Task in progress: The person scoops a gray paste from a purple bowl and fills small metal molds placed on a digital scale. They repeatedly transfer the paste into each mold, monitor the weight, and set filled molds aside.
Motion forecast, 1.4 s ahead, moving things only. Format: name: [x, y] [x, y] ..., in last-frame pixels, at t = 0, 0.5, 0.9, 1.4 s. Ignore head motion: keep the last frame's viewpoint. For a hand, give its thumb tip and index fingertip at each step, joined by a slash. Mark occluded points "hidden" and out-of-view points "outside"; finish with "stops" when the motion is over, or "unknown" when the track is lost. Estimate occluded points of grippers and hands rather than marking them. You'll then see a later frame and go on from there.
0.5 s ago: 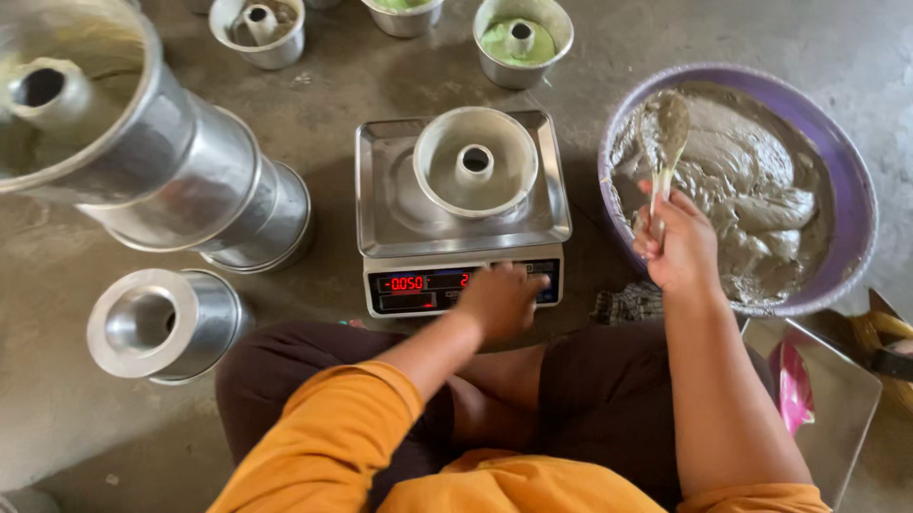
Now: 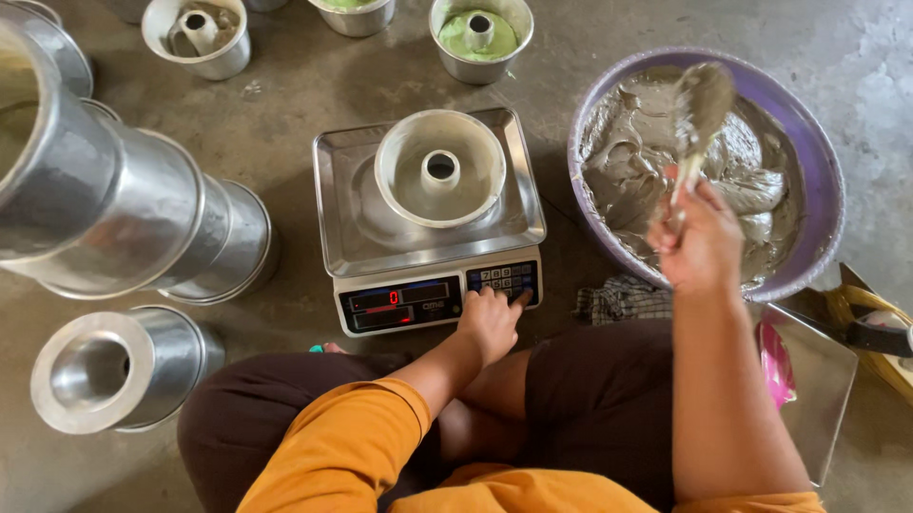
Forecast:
paste-covered spoon: [695, 135] [621, 202] [624, 217] [648, 137]
small empty metal ring mold: [439, 170] [439, 170] [439, 170] [459, 175]
left hand: [512, 333]/[524, 293] [528, 287]/[537, 231] [380, 197]/[368, 172] [414, 206]/[396, 179]
right hand: [686, 189]/[669, 176] [682, 215]/[657, 200] [644, 229]/[643, 223] [667, 176]/[654, 176]

